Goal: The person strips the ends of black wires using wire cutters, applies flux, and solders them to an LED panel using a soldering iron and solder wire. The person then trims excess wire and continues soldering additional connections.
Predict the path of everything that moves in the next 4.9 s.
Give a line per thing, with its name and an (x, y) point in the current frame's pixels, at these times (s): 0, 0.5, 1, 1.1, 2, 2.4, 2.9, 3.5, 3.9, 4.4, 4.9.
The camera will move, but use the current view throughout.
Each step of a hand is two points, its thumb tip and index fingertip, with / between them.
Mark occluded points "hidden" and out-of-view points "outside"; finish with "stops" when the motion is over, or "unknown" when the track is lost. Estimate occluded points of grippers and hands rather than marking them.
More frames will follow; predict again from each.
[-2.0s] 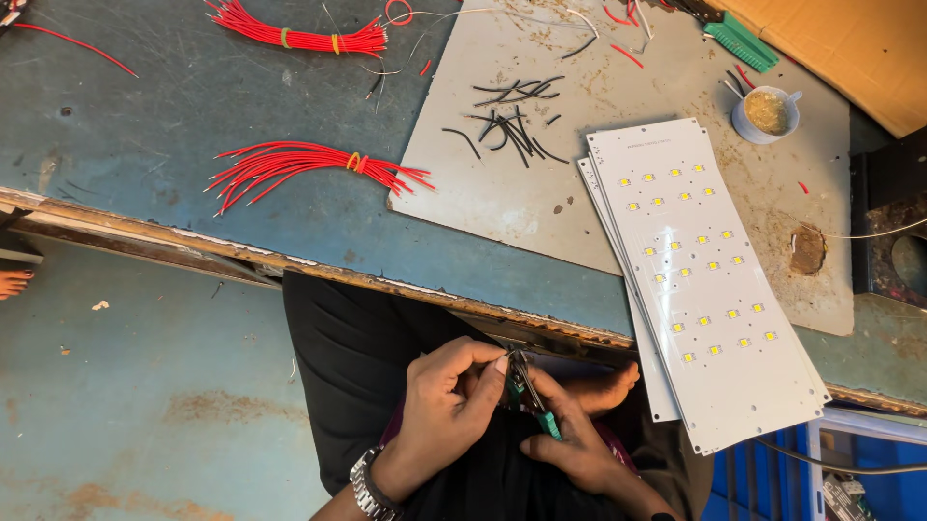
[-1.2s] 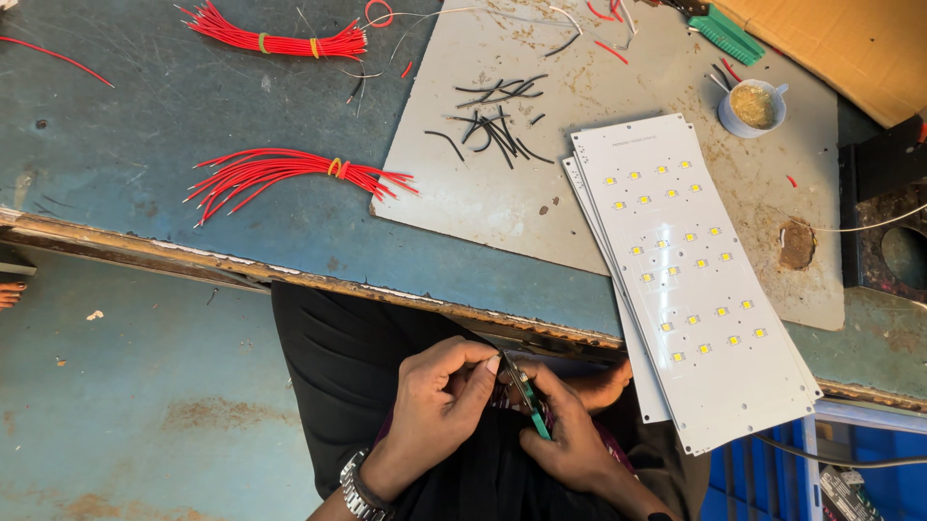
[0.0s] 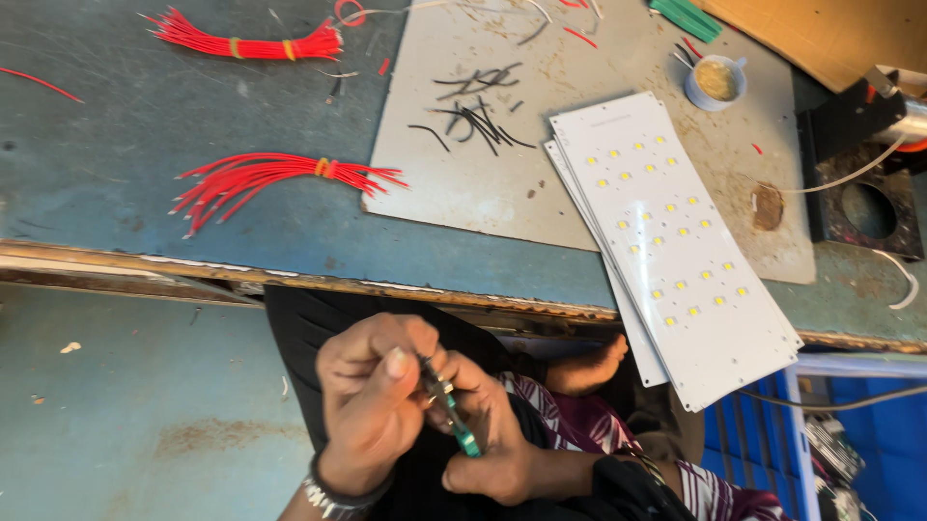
green-handled wire stripper: (448, 407) (519, 247) (444, 174) stops
short black wire: (437, 343) (416, 304) (410, 308) (433, 303) (569, 257) (644, 228) (636, 232) (638, 230) (643, 233) (636, 240) (579, 260)
small cup of flux: (714, 82) (714, 82) (714, 82) (714, 82) (736, 64) (689, 202) (678, 211) (677, 210) (685, 211) (771, 161) (803, 198)
left hand: (398, 362)/(402, 381) (389, 313)/(411, 312) (401, 315)/(406, 306) (420, 309)/(423, 300) (556, 267)/(551, 259) (630, 241)/(625, 232) (630, 248)/(621, 238) (632, 244)/(621, 235) (637, 249)/(626, 240) (622, 249)/(613, 246) (565, 267)/(560, 264)
right hand: (456, 469)/(442, 384) (485, 321)/(473, 210) (418, 215)/(415, 198) (443, 298)/(435, 271) (703, 94)/outside (672, 244)/(758, 121) (666, 255)/(786, 134) (664, 255)/(783, 131) (664, 256)/(788, 135) (737, 203)/(877, 83) (762, 230)/(902, 151)

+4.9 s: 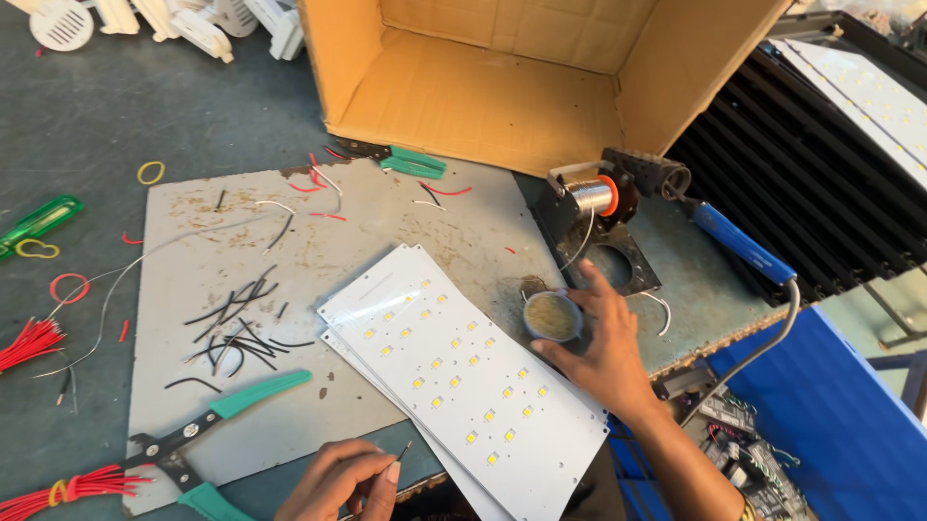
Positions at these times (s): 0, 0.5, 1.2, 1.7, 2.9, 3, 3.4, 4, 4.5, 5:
short black wire: (403, 452) (423, 452) (420, 452) (402, 459) (358, 449) (337, 470) outside outside outside outside
blue soldering iron: (713, 221) (719, 219) (669, 259) (599, 243) (633, 270) (624, 301) (610, 394) (603, 474) (588, 477) (582, 469)
left hand: (388, 470)/(386, 465) (413, 461)/(408, 459) (415, 460)/(402, 458) (395, 467)/(384, 467) (347, 468)/(337, 466) (326, 488)/(317, 486) outside outside outside outside
right hand: (540, 351)/(591, 264) (726, 241)/(747, 217) (660, 249)/(660, 252) (592, 238)/(594, 240) (660, 261)/(653, 261) (673, 284)/(662, 292) (682, 362)/(653, 371) (678, 433)/(652, 423) (652, 439)/(624, 437) (648, 425)/(615, 430)

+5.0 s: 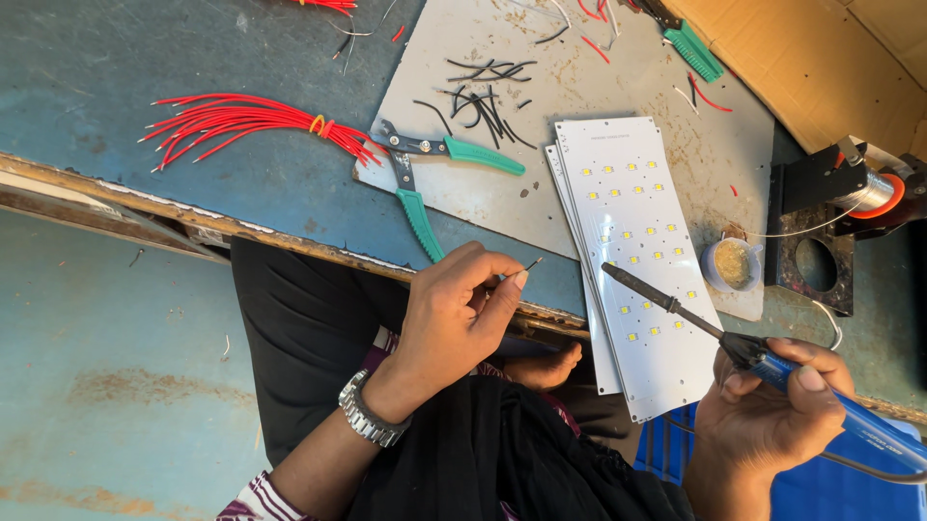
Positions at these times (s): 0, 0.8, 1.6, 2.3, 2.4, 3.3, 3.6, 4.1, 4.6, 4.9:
short black wire: (532, 265) (557, 261) (613, 273) (613, 267) (611, 266) (578, 111) (579, 114) (580, 119) (581, 124) (576, 137)
blue soldering iron: (768, 363) (734, 348) (739, 340) (740, 340) (743, 339) (685, 223) (666, 247) (655, 268) (757, 234) (847, 230)
left hand: (523, 278)/(516, 276) (542, 274)/(538, 270) (598, 287)/(597, 281) (602, 283)/(597, 275) (602, 280)/(596, 274) (567, 105)/(563, 105) (563, 119)/(556, 122) (563, 126)/(557, 128) (568, 122)/(558, 123) (564, 133)/(557, 133)
right hand: (815, 381)/(772, 369) (783, 360)/(748, 345) (775, 340)/(741, 321) (777, 341)/(746, 319) (782, 341)/(750, 319) (646, 268)/(675, 220) (616, 291)/(647, 241) (607, 308)/(642, 264) (735, 268)/(771, 233) (872, 284)/(864, 241)

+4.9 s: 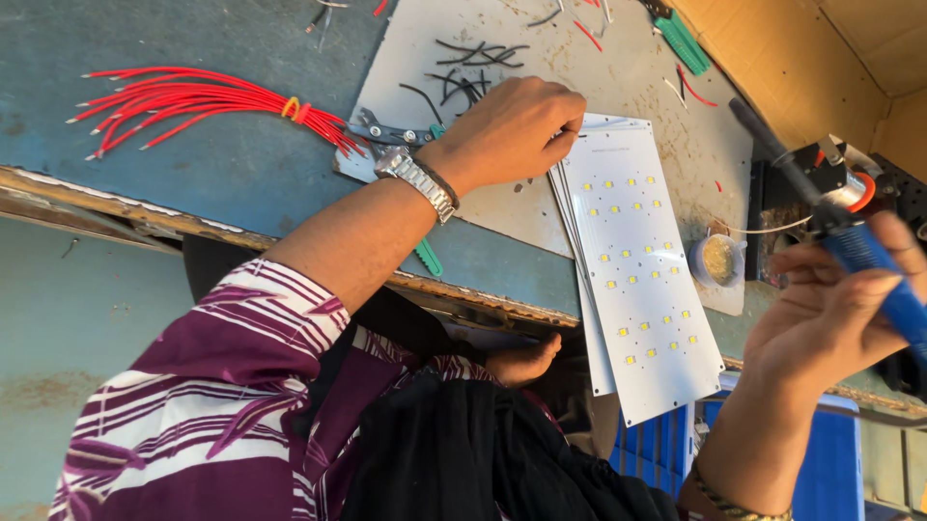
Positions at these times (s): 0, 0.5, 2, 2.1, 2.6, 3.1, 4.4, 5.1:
blue soldering iron: (847, 239) (877, 218) (695, 138) (695, 136) (718, 123) (699, 125) (707, 123) (699, 124)
left hand: (567, 131)/(560, 131) (566, 135)/(559, 133) (545, 149)/(540, 149) stops
right hand: (873, 294)/(860, 249) outside/(882, 225) (678, 121)/(673, 131) (678, 118)/(674, 128) (698, 105)/(693, 114) (681, 106)/(676, 119) stops

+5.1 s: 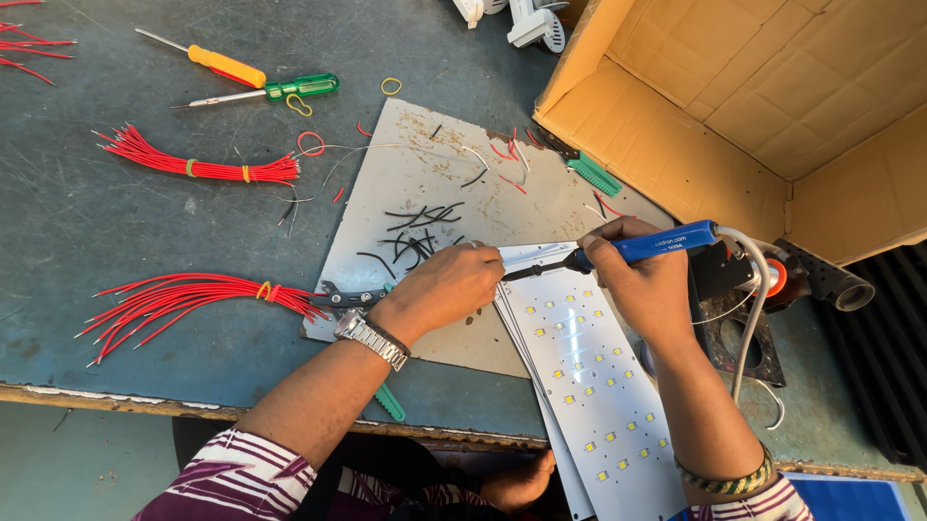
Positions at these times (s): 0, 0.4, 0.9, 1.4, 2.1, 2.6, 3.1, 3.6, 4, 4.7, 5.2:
short black wire: hidden hidden hidden hidden (478, 271) (485, 286) (490, 275) (493, 283) (497, 276) stops
blue soldering iron: (607, 253) (619, 257) (920, 338) outside hidden hidden hidden (868, 325) stops
left hand: (491, 282)/(490, 281) (488, 287)/(487, 285) (481, 296)/(476, 291) (486, 294)/(482, 287) (460, 240)/(462, 226) (468, 277)/(483, 275) (466, 268)/(474, 268) (478, 287)/(479, 281) (484, 277)/(480, 277) (480, 277)/(478, 274) (474, 271)/(481, 270)
right hand: (590, 240)/(590, 248) (601, 241)/(601, 249) outside outside (823, 329)/(821, 336) (482, 308)/(472, 243) (508, 295)/(504, 285) (506, 299)/(505, 292) (513, 290)/(511, 281) stops

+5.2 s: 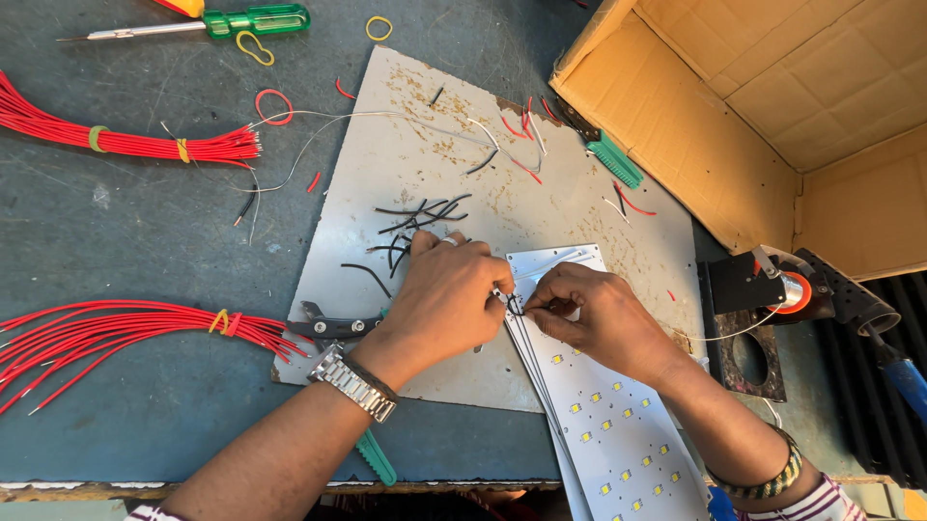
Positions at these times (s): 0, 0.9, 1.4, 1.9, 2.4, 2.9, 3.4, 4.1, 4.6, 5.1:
green-handled wire stripper: (350, 347) (350, 347) (350, 347) (350, 347) (374, 343) (259, 233) (260, 180) (609, 339) (586, 327) (585, 332)
short black wire: (516, 304) (536, 307) (540, 304) (557, 291) hidden hidden hidden (528, 275) stops
left hand: (492, 305)/(500, 302) (519, 317)/(509, 319) (523, 315)/(510, 319) (526, 308)/(520, 310) (546, 309)/(549, 295) (543, 298)/(549, 270) (524, 305)/(528, 281) (517, 294)/(513, 295) stops
right hand: (535, 321)/(534, 308) (560, 285)/(552, 262) (579, 159)/(589, 134) (455, 223)/(447, 210) (380, 349)/(360, 316) (252, 247)/(214, 184) (290, 238)/(230, 132) (638, 380)/(572, 339) (606, 368)/(551, 336) (599, 373)/(548, 341)

